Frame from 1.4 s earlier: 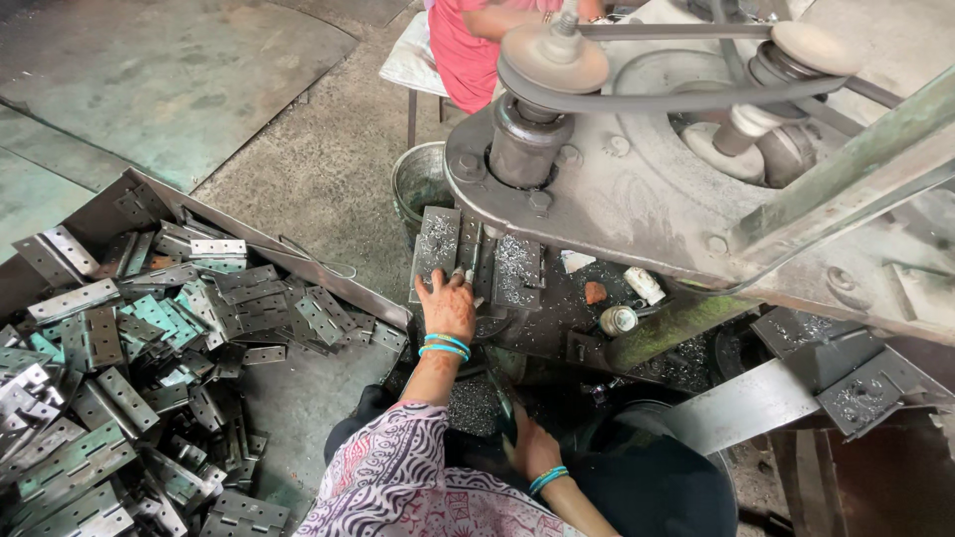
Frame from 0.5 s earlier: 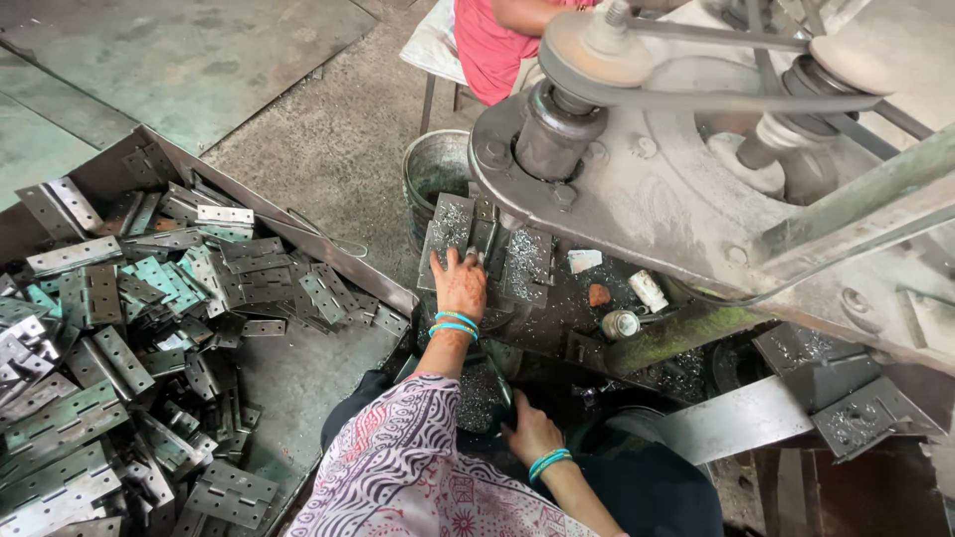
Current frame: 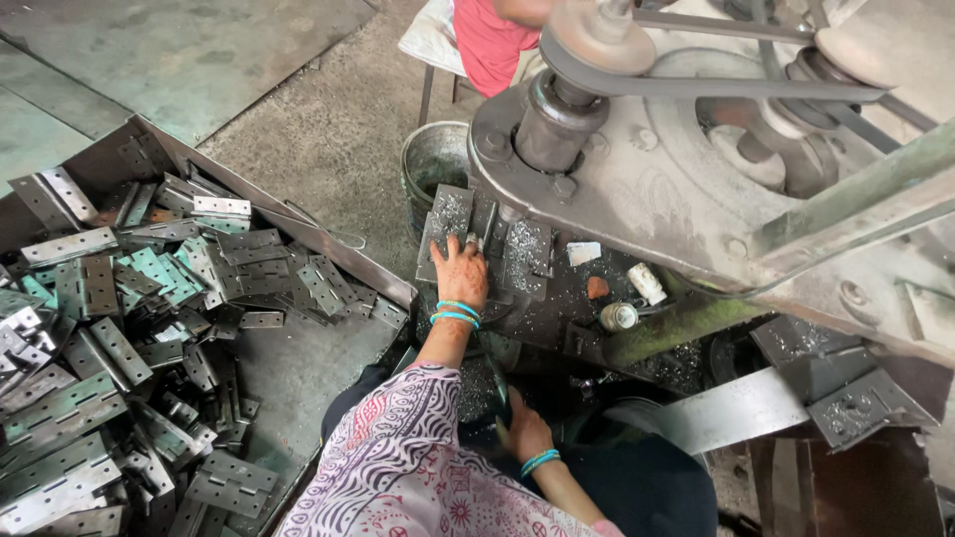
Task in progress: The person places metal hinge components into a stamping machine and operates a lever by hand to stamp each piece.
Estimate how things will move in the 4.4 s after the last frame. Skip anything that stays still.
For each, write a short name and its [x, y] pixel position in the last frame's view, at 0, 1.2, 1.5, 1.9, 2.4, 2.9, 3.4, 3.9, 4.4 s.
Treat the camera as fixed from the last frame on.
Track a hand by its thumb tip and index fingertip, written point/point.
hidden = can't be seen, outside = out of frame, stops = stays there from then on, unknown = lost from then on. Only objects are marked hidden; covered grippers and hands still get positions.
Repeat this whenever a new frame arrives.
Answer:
dark metal lever handle: [500, 394] [503, 365] [498, 353] [500, 351] [504, 355] [506, 342] [503, 383] [503, 388] [497, 396]
steel butt hinge: [488, 230] [486, 252] [480, 265] [483, 267] [516, 268] [491, 253] [488, 244] [492, 237] [485, 231]
left hand: [479, 264]/[475, 256] [474, 302]/[467, 289] [464, 298]/[466, 273] [472, 286]/[475, 263] [460, 265]/[461, 243] [478, 284]/[477, 274] [476, 286]/[476, 272] [477, 267]/[477, 255] [478, 270]/[477, 259]
right hand: [496, 423]/[512, 388] [507, 406]/[520, 377] [501, 397]/[515, 372] [498, 381]/[516, 353] [535, 294]/[547, 277] [510, 357]/[519, 327] [501, 419]/[517, 382] [498, 424]/[512, 389] [494, 425]/[509, 389]

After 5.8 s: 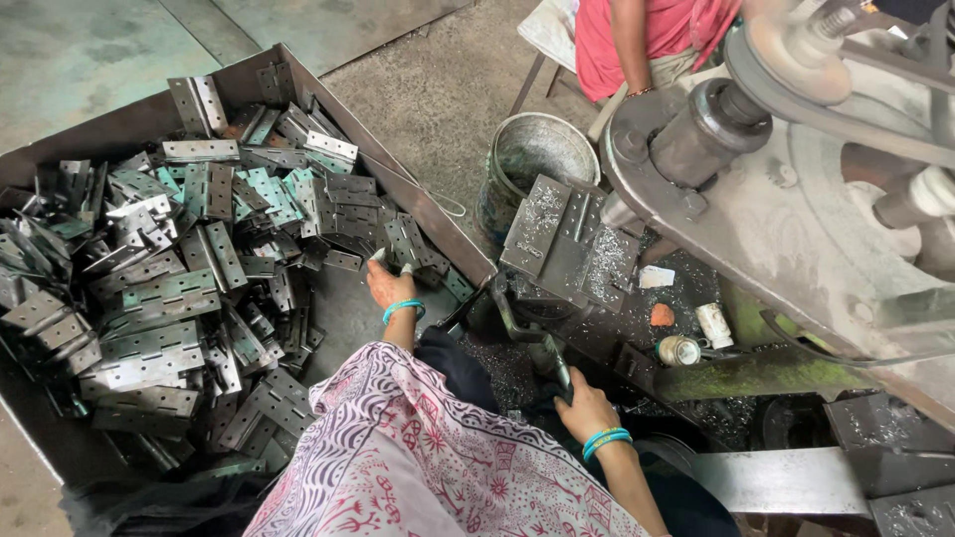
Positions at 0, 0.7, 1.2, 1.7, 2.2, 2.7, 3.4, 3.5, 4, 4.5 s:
dark metal lever handle: [558, 365] [558, 371] [557, 366] [558, 370] [546, 386] [553, 377] [549, 383] [546, 396] [554, 381] [557, 376]
steel butt hinge: [400, 243] [427, 268] [584, 267] [569, 263] [578, 235] [579, 235] [577, 238] [580, 235] stops
left hand: [409, 267]/[381, 252] [415, 274]/[408, 237] [573, 312]/[604, 293] [557, 293]/[551, 275] [554, 280]/[555, 270] [556, 275]/[555, 268] [553, 278]/[554, 269] [554, 275]/[555, 265] [557, 263]/[559, 252] [557, 272]/[558, 258]
right hand: [557, 400]/[572, 366] [555, 402]/[571, 371] [553, 403]/[570, 372] [554, 406]/[571, 369] [542, 420]/[560, 387] [548, 413]/[566, 380] [543, 419]/[561, 388] [536, 425]/[557, 396] [548, 414]/[567, 382] [550, 415]/[570, 383]

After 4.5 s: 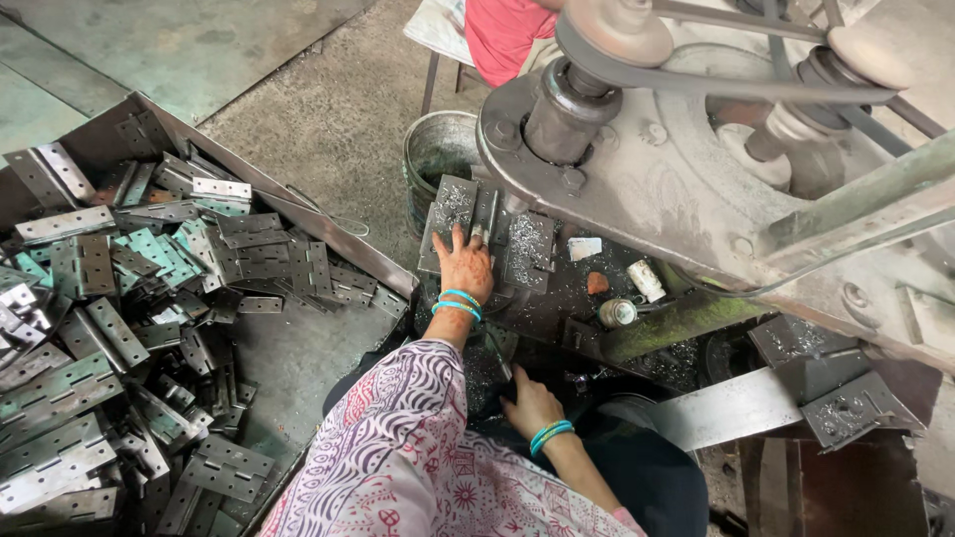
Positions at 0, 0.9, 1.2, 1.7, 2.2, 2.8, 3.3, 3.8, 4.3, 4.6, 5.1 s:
dark metal lever handle: [503, 364] [504, 364] [505, 358] [507, 349] [498, 355] [503, 374] [505, 359] [503, 386] [501, 388] [507, 365] [502, 374]
steel butt hinge: [488, 218] [489, 240] [485, 264] [496, 262] [488, 274] [488, 248] [487, 244] [492, 244] [492, 231] [495, 224] [491, 213]
left hand: [481, 263]/[479, 249] [478, 284]/[478, 271] [472, 302]/[475, 283] [481, 280]/[483, 261] [461, 269]/[468, 239] [482, 280]/[480, 271] [484, 282]/[479, 273] [483, 287]/[482, 276] [483, 268]/[482, 258] [481, 257]/[482, 249] [485, 264]/[482, 253]
right hand: [503, 403]/[517, 368] [504, 398]/[516, 372] [506, 395]/[518, 367] [512, 347]/[528, 322] [506, 301]/[506, 284] [502, 413]/[511, 367] [504, 395]/[515, 363] [499, 412]/[513, 378] [494, 411]/[509, 378] [507, 399]/[520, 366] [499, 405]/[513, 369]

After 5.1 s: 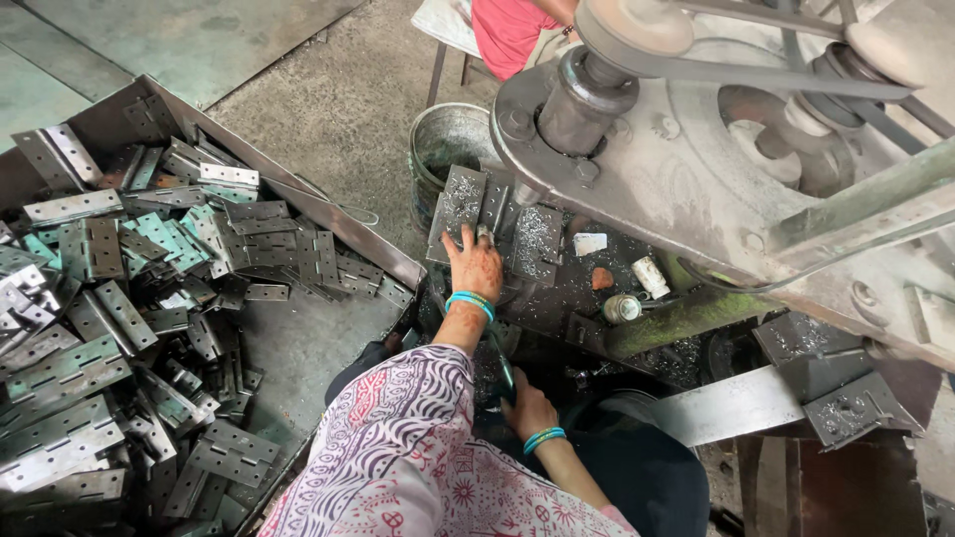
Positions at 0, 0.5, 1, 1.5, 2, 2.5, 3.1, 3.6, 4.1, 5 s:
dark metal lever handle: [504, 371] [501, 379] [507, 355] [509, 350] [508, 355] [510, 353] [508, 357] [503, 371] [500, 389] [501, 371]
steel butt hinge: [316, 257] [316, 257] [316, 257] [320, 252] [370, 277] [523, 257] [499, 230] [499, 221] stops
left hand: [491, 261]/[488, 250] [499, 250]/[489, 243] [404, 257]/[398, 244] [324, 275]/[298, 255] [358, 278]/[364, 255] [513, 305]/[535, 283] [485, 275]/[483, 262] [484, 273]/[482, 261] [484, 262]/[484, 253] [491, 253]/[488, 237]
right hand: [501, 402]/[515, 367] [497, 410]/[512, 377] [511, 384]/[521, 356] [512, 381]/[522, 349] [508, 384]/[519, 352] [508, 387]/[518, 356] [508, 393]/[521, 355] [501, 400]/[515, 366] [495, 417]/[512, 382] [500, 403]/[514, 370]

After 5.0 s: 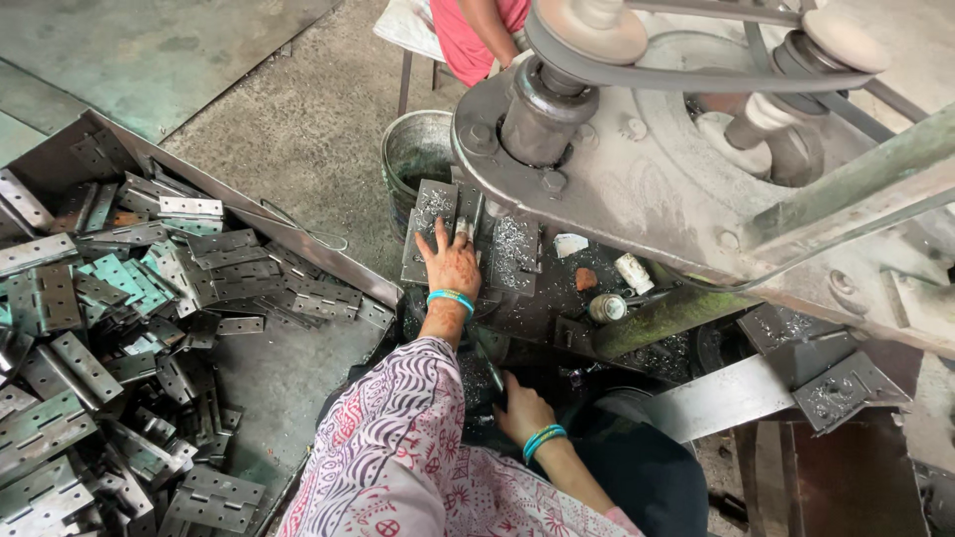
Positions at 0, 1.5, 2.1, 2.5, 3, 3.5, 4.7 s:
dark metal lever handle: [494, 374] [498, 350] [486, 349] [499, 349] [500, 364] [501, 368] [496, 357]
steel butt hinge: [473, 221] [475, 278] [474, 257] [474, 245] [472, 231] [472, 221] [478, 208]
left hand: [471, 256]/[466, 240] [466, 294]/[470, 275] [472, 283]/[460, 264] [467, 276]/[465, 267] [468, 267]/[466, 260] [462, 252]/[464, 245] [375, 297]/[368, 290]
right hand: [496, 407]/[507, 372] [498, 363]/[511, 330] [488, 303]/[482, 278] [503, 380]/[507, 334] [500, 402]/[513, 367] [504, 409]/[514, 373] [497, 390]/[507, 355]

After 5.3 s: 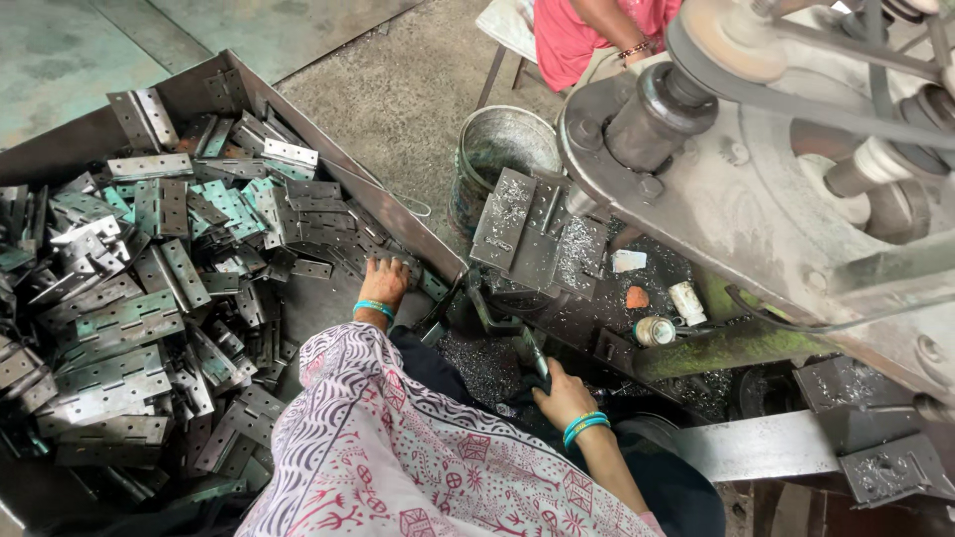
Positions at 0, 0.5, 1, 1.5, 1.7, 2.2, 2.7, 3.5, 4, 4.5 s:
dark metal lever handle: [537, 357] [536, 365] [536, 359] [536, 363] [535, 359] [536, 357] [530, 356] [533, 361] [531, 359] [525, 385]
steel butt hinge: [395, 263] [395, 271] [374, 310] [363, 318] [363, 320] [366, 316] [368, 295] [549, 249] [540, 244] [543, 236]
left hand: [400, 278]/[402, 269] [396, 285]/[403, 268] [365, 316]/[374, 299] [372, 346]/[350, 304] [371, 343]/[350, 302] [376, 340]/[354, 295] [354, 304]/[364, 268] [535, 291]/[540, 264] [525, 281]/[522, 266] [523, 282]/[522, 271]
right hand: [535, 392]/[547, 359] [534, 399]/[548, 364] [534, 394]/[547, 364] [535, 398]/[548, 371] [535, 397]/[548, 372] [538, 397]/[551, 376] [532, 397]/[544, 372] [532, 405]/[547, 370] [530, 401]/[546, 371] [519, 420]/[538, 385]

